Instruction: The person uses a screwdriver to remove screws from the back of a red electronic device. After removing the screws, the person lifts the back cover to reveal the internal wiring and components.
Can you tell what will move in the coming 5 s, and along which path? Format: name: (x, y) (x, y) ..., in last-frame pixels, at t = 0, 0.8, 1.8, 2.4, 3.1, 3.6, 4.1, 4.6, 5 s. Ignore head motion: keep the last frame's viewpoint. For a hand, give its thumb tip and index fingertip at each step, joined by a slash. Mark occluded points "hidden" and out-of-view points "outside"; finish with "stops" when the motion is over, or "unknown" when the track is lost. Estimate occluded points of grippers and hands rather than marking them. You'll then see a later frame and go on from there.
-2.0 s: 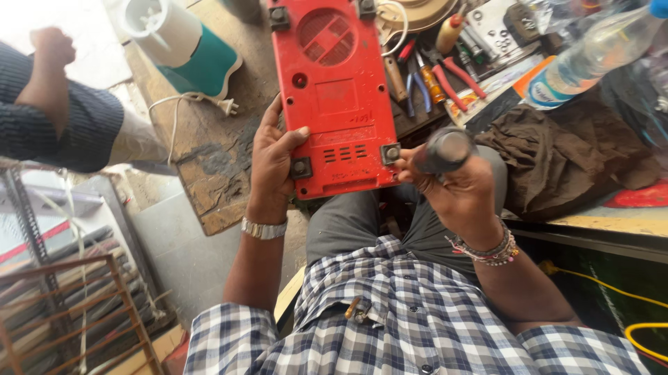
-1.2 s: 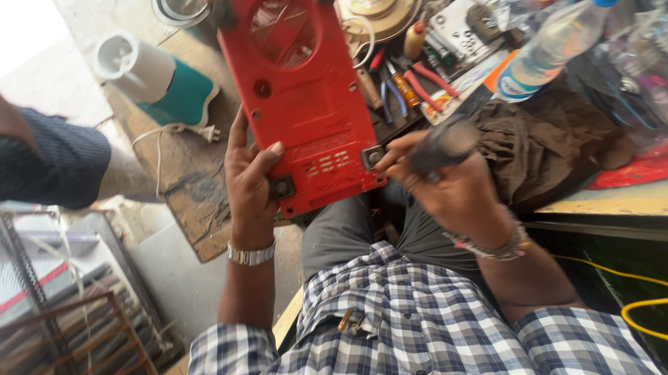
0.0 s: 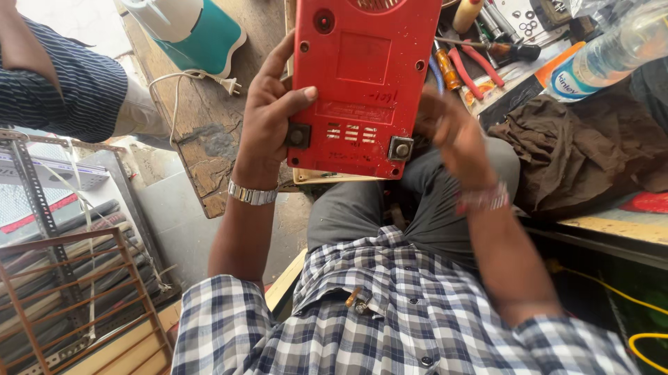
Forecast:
red plastic back cover: (362, 57) (364, 57) (356, 64) (356, 65) (352, 73) (354, 69) (354, 70) (354, 69) (352, 65)
black and orange screwdriver: (495, 49) (495, 49) (580, 111) (486, 171) (443, 151) (441, 154) (439, 158) (448, 147) (494, 146)
left hand: (313, 92)/(300, 29) (318, 103)/(306, 53) (317, 102)/(308, 62) (316, 102)/(308, 63) (315, 103)/(308, 68) (315, 101)/(308, 68) (316, 103)/(307, 68) (315, 103)/(307, 68) (315, 110)/(295, 62)
right hand: (447, 120)/(426, 88) (459, 101)/(475, 63) (596, 115)/(594, 91) (482, 183)/(507, 131) (454, 184)/(481, 141) (463, 175)/(448, 146) (444, 182)/(418, 143) (445, 177)/(434, 124) (496, 164)/(518, 107)

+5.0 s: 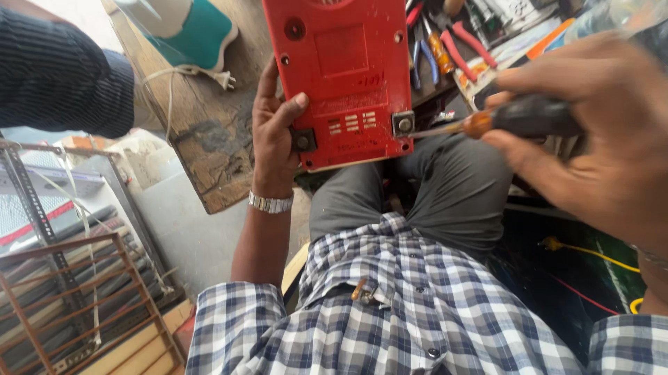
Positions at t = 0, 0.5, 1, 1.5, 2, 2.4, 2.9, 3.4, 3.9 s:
red plastic back cover: (340, 50) (342, 51) (342, 54) (340, 56) (339, 55) (337, 55) (324, 10) outside outside
black and orange screwdriver: (488, 122) (473, 148) (449, 145) (427, 119) (429, 116) (431, 117) (524, 61) (508, 26) (473, 35)
left hand: (305, 98)/(283, 49) (305, 99)/(283, 51) (308, 96)/(293, 56) (306, 99)/(291, 60) (305, 95)/(293, 59) (301, 94)/(292, 59) (279, 61)/(265, 19) outside outside
right hand: (490, 143)/(511, 83) (478, 169)/(490, 127) (460, 168)/(457, 138) (432, 131)/(410, 104) (450, 150)/(423, 83) (432, 149)/(425, 74) (542, 101)/(518, 57) (542, 31)/(555, 22) (499, 47)/(500, 41)

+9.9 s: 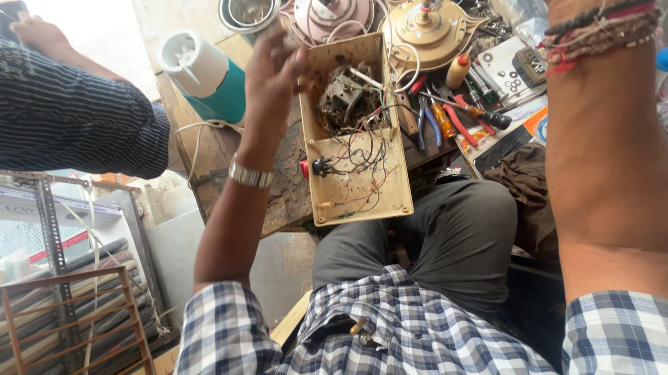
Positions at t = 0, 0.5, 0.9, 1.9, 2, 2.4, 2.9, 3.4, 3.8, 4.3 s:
red plastic back cover: (430, 20) outside outside hidden hidden hidden hidden hidden hidden hidden
left hand: (302, 54)/(292, 35) (317, 123)/(308, 103) (320, 126)/(308, 103) (323, 124)/(319, 109) (327, 121)/(326, 113) (353, 129)/(348, 132) (301, 100)/(297, 102) (354, 137)/(353, 134) (361, 137)/(361, 130) (345, 116)/(340, 120)

